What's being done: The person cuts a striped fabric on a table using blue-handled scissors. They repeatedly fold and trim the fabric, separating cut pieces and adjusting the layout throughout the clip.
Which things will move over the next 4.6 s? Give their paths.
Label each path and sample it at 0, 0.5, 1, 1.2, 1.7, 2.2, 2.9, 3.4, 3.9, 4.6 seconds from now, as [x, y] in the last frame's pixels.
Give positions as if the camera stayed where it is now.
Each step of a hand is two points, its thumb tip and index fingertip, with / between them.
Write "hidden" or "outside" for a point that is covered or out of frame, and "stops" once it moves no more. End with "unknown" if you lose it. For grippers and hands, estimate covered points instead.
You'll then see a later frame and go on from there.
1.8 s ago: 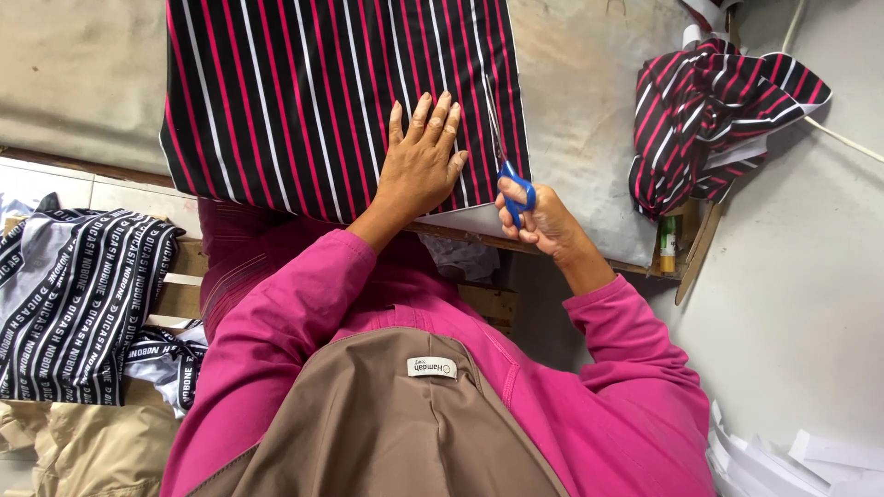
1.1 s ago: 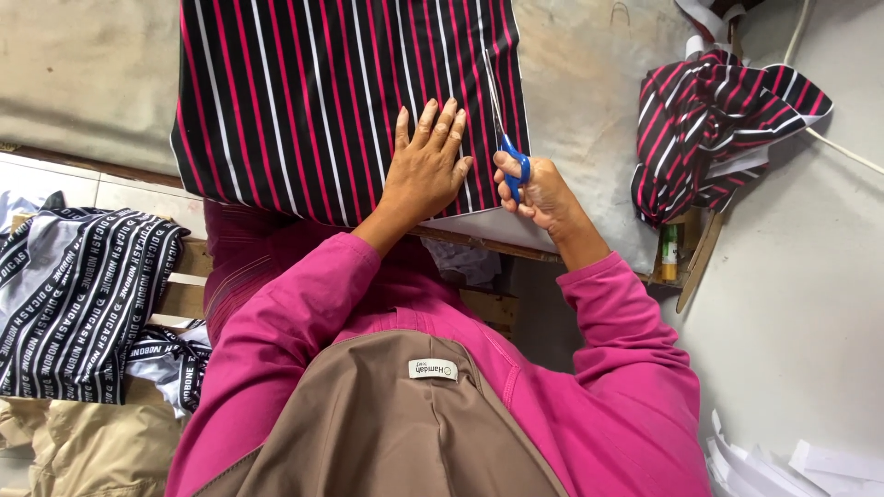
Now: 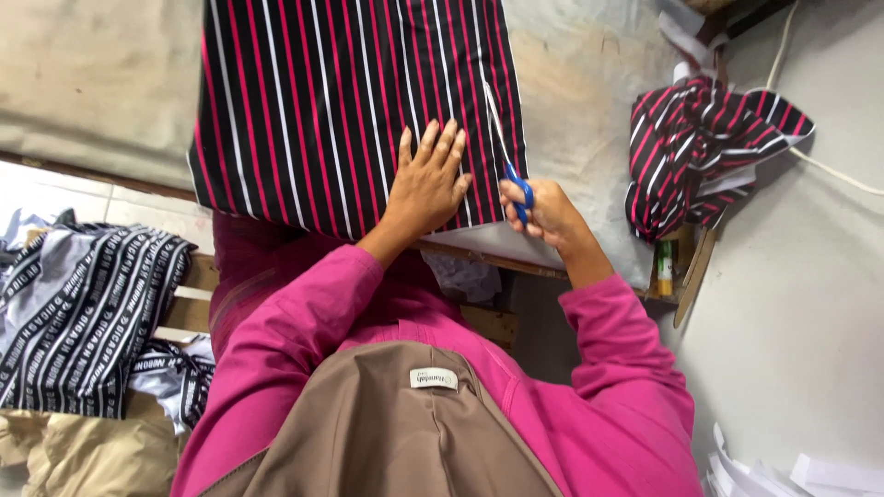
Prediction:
blue-handled scissors: [507, 163] [608, 108] [608, 108] [608, 108] [608, 108] [608, 108] [608, 108] [608, 108] [597, 129] [595, 189]
black fabric panel with red and white stripes: [359, 99] [359, 99] [364, 73] [362, 116] [348, 137] [356, 146] [351, 111] [348, 96] [292, 126] [292, 126]
left hand: [472, 176]/[465, 133] [307, 135]/[281, 100] [196, 170]/[179, 168] [194, 218]/[172, 202] [203, 246]/[197, 238] [200, 269]/[179, 255] [418, 172]/[418, 144] [494, 277]/[509, 244] [426, 141]/[412, 101] [424, 140]/[406, 97]
right hand: [504, 179]/[503, 196] [521, 178]/[538, 171] [539, 209]/[535, 203] [550, 233]/[545, 226] [501, 232]/[509, 223] [462, 263]/[452, 250] [531, 256]/[534, 225] [575, 153]/[603, 135] [590, 165]/[606, 159] [592, 228]/[579, 218]

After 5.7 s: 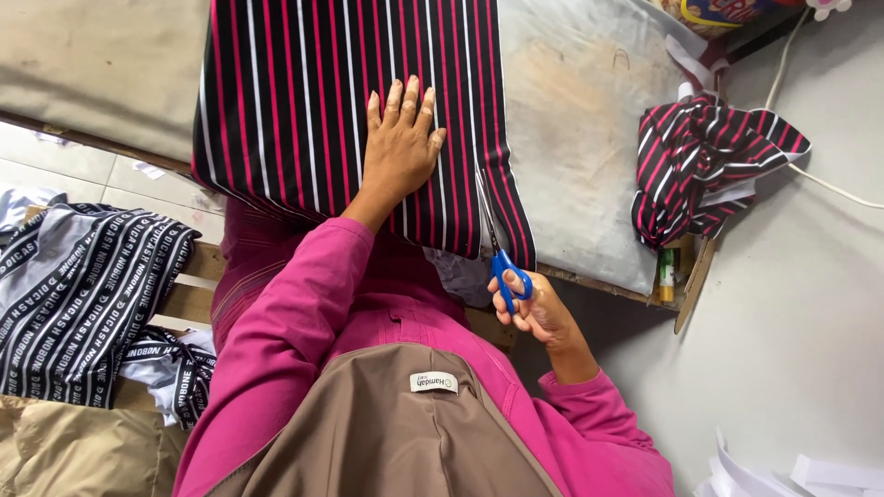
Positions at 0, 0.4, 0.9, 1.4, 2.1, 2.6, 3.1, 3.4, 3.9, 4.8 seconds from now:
blue-handled scissors: [496, 248] [490, 228] [485, 224] [483, 213] [483, 188] [482, 173] [481, 156] [480, 155] [479, 134] [479, 98]
right hand: [507, 270]/[491, 288] [501, 249]/[482, 269] [487, 246]/[479, 264] [485, 231]/[475, 250] [491, 204]/[476, 229] [492, 188]/[475, 215] [490, 169]/[473, 198] [482, 166]/[471, 190] [482, 144]/[470, 172] [480, 103]/[471, 134]

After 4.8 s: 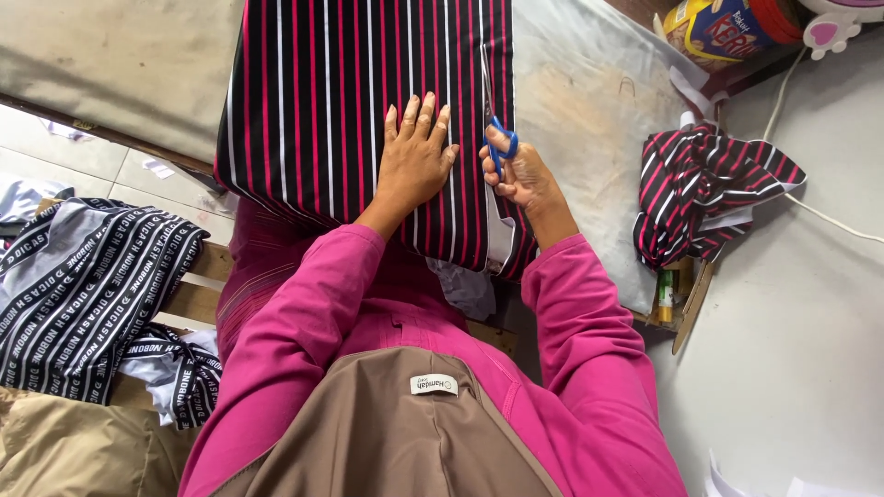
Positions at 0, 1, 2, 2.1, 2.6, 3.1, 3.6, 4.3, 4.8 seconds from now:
blue-handled scissors: [492, 117] [489, 64] [488, 1] outside outside [555, 95] [629, 119] stops
black fabric panel with red and white stripes: [373, 113] [373, 113] [373, 113] [373, 113] [373, 113] [373, 113] [384, 95] [345, 135] [345, 126]
left hand: [458, 147]/[448, 109] [458, 147]/[448, 106] [458, 144]/[448, 103] [458, 144]/[448, 103] [457, 145]/[448, 104] [454, 154]/[446, 114] [267, 106]/[238, 89] [253, 237]/[235, 218] [263, 181]/[224, 150]
right hand: [491, 122]/[481, 151] [488, 68]/[477, 103] [489, 7]/[475, 50] [483, 6]/[477, 44] outside/[475, 27] [546, 109]/[545, 117] [500, 183]/[509, 185] [551, 260]/[551, 251] [410, 194]/[414, 200]

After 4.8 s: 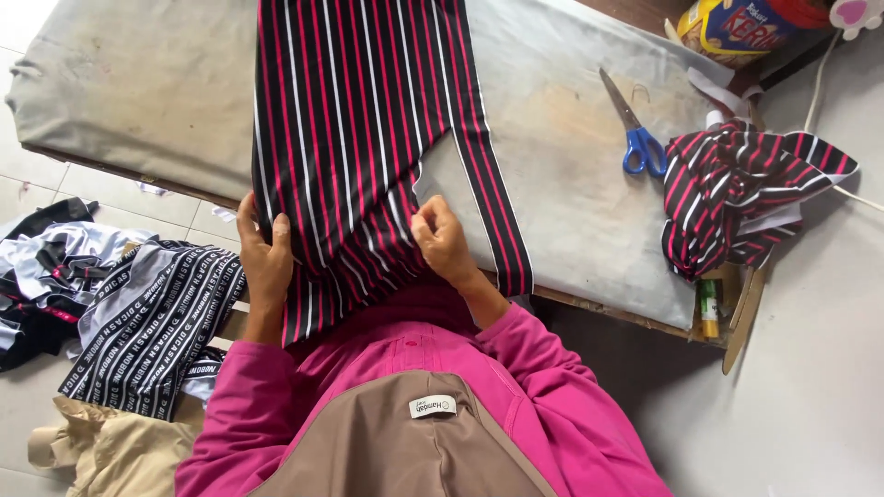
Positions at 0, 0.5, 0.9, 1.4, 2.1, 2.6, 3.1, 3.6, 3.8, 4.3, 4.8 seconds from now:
blue-handled scissors: [633, 127] [633, 127] [633, 127] [632, 121] [491, 253] [437, 248] [437, 247] [439, 241] [435, 238] [431, 231] [426, 221]
left hand: [279, 212]/[246, 188] [279, 249]/[262, 224] [415, 172]/[407, 138] [420, 171]/[409, 135] [409, 167]/[398, 132] stops
right hand: [415, 215]/[420, 221] [499, 242]/[517, 230] [516, 290]/[515, 290] [626, 150]/[650, 138] [520, 281]/[501, 287] [465, 268]/[454, 289] [456, 265]/[451, 284] [456, 259]/[452, 278] [451, 257]/[448, 277] [448, 249]/[445, 267] [448, 238]/[443, 257]

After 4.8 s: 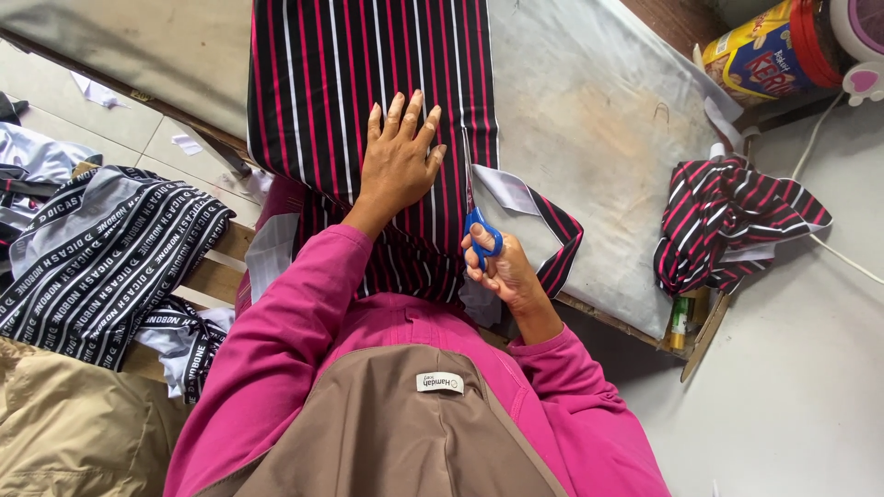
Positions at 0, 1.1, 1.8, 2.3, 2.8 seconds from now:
blue-handled scissors: [472, 208] [470, 186] [470, 162] [472, 155] [465, 137]
left hand: [444, 146]/[439, 108] [443, 148]/[438, 109] [443, 147]/[438, 108] [440, 105]/[428, 62] [439, 104]/[432, 65]
right hand: [477, 226]/[465, 244] [473, 198]/[460, 220] [477, 176]/[457, 202] [479, 166]/[458, 194] [469, 150]/[456, 178]

